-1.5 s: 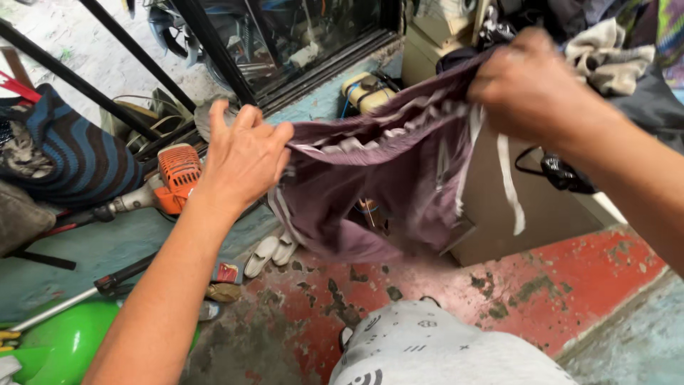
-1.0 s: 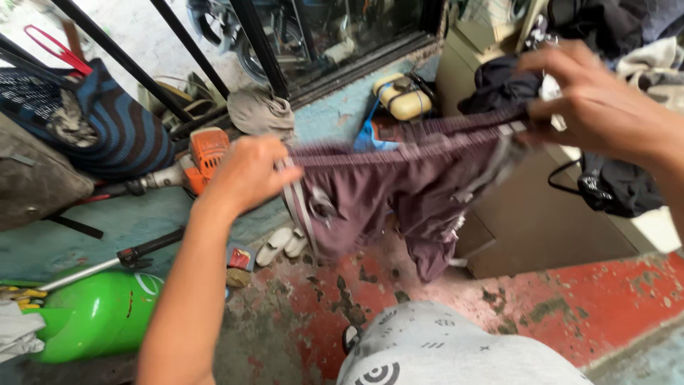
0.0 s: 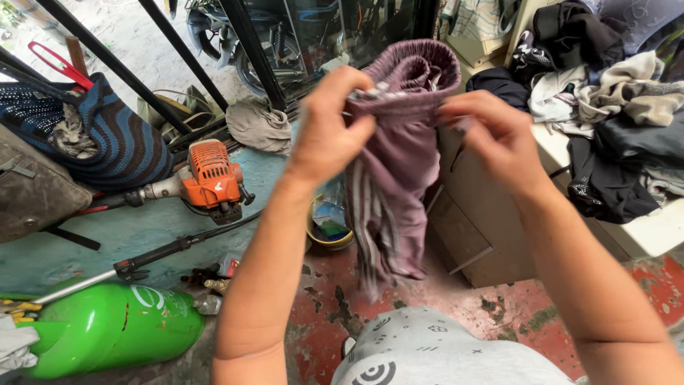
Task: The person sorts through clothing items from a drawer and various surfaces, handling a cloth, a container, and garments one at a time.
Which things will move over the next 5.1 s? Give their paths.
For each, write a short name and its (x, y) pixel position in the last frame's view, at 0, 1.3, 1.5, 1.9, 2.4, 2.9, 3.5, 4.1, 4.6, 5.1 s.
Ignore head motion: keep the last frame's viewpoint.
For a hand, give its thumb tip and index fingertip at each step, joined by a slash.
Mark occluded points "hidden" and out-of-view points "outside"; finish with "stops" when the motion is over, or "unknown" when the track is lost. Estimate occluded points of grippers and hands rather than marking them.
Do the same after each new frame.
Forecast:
mauve track pants with white stripes: (395, 160) (400, 190) (414, 211) (426, 184) (417, 121) (410, 112) (410, 123) (407, 116) stops
beige-grey sock: (649, 103) (649, 103) (649, 103) (649, 103) (649, 103) (649, 103) (649, 103) (666, 104) (683, 114) (512, 94)
small whitish stub: hidden hidden hidden hidden hidden hidden hidden hidden (643, 118) (452, 93)
left hand: (366, 113)/(365, 88) (292, 165)/(286, 137) (331, 185)/(332, 169) (359, 155)/(353, 147) (372, 70)/(369, 62) (393, 64)/(398, 51) (412, 108)/(414, 89) (529, 151)/(536, 151) (626, 121)/(630, 114) (446, 94)/(448, 91)
right hand: (459, 143)/(444, 125) (508, 175)/(515, 177) (510, 205)/(510, 214) (486, 195)/(488, 184) (458, 155)/(467, 143) (439, 170)/(439, 168) (559, 138)/(564, 131) outside outside (534, 97)/(533, 90)

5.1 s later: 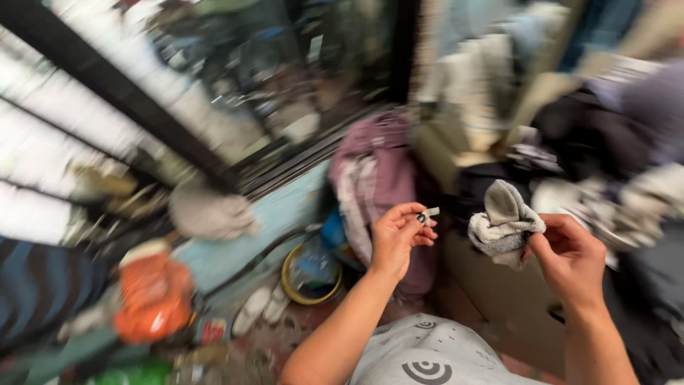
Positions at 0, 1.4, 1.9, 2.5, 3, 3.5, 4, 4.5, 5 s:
beige-grey sock: (504, 222) (398, 201) (426, 214) (493, 241) (417, 176) (422, 206) (558, 295) (571, 316) outside
beige-grey sock: (647, 198) (647, 198) (647, 198) (647, 198) (647, 198) (677, 198) (642, 287) (678, 318) outside
left hand: (422, 215)/(424, 207) (263, 193)/(267, 198) (413, 217)/(411, 205) (432, 210)/(439, 212) (374, 156)/(374, 139) (408, 174)/(412, 169) (615, 285)/(612, 261) (624, 290)/(625, 285) outside
right hand: (532, 231)/(530, 220) (416, 202)/(411, 192) (436, 226)/(434, 205) (569, 243)/(548, 232) (618, 253)/(618, 252) (664, 237)/(680, 225) (640, 314)/(633, 292) outside outside

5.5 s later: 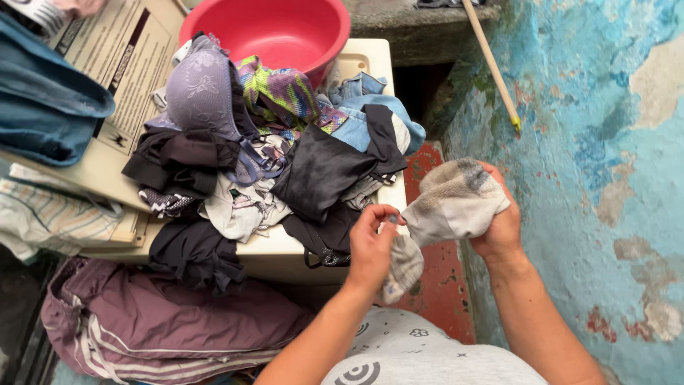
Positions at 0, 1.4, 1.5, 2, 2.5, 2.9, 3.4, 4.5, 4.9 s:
beige-grey sock: (402, 265) (456, 291) (469, 289) (515, 209) (497, 93) (449, 32) outside outside outside
beige-grey sock: (454, 201) (483, 258) (499, 257) (545, 187) (531, 71) (453, 57) (430, 9) outside outside
left hand: (400, 223)/(399, 211) (473, 263)/(465, 263) (485, 267)/(486, 256) (526, 179)/(529, 177) (498, 76)/(506, 69) (422, 18)/(425, 20) outside outside (402, 13)/(407, 17)
right hand: (486, 182)/(471, 166) (487, 264)/(490, 250) (504, 257)/(495, 254) (548, 194)/(552, 171) (537, 86)/(537, 47) (489, 96)/(491, 92) (474, 25)/(463, 32) outside outside

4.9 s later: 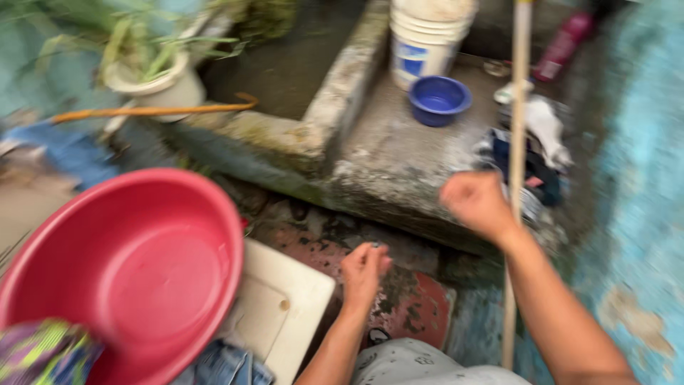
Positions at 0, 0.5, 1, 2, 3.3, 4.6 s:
small whitish stub: hidden (311, 319) outside outside hidden outside
left hand: (375, 248)/(384, 250) (306, 322)/(312, 309) outside outside outside outside
right hand: (446, 195)/(444, 196) (329, 319)/(305, 324) outside outside outside unknown

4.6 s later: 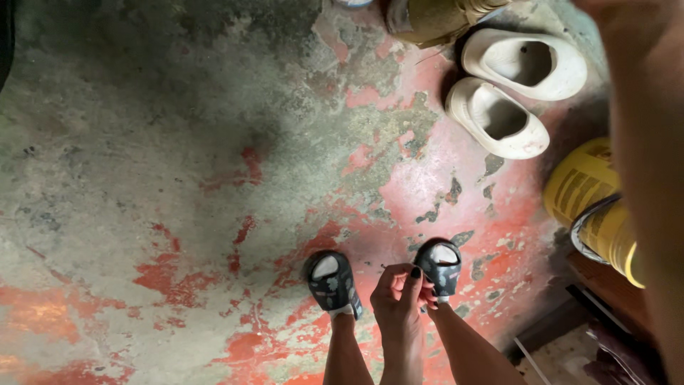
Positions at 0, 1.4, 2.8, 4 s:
gold-wrapped bottle: (433, 19) (456, 9) (315, 83) (301, 91)
left hand: (415, 271)/(417, 271) (416, 256)/(419, 256) (354, 140)/(288, 118) (354, 149)/(293, 116)

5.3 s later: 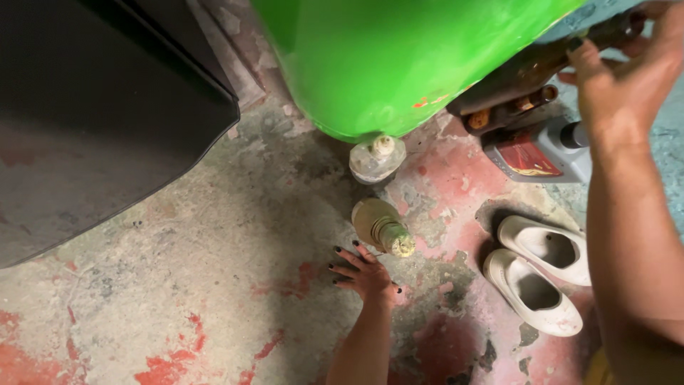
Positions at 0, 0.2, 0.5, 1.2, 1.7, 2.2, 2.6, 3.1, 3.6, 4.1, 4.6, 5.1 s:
gold-wrapped bottle: (383, 227) (383, 227) (383, 227) (383, 227) (383, 227) (383, 227) (383, 227) (383, 227) (383, 227) (381, 226) (505, 157) (518, 138)
clear bottle with blue-white label: (376, 158) (376, 158) (376, 158) (376, 158) (376, 158) (376, 164) (414, 167) (474, 107) (466, 118) stops
right hand: (586, 61)/(633, 23) (590, 35)/outside (558, 4)/(558, 5) (503, 58)/(521, 46) (515, 116)/(530, 95) (381, 170)/(389, 148) (446, 172)/(456, 151) (506, 89)/(517, 81) (469, 175)/(486, 152) (394, 246)/(395, 214) (533, 147)/(549, 132) (546, 132)/(567, 121)

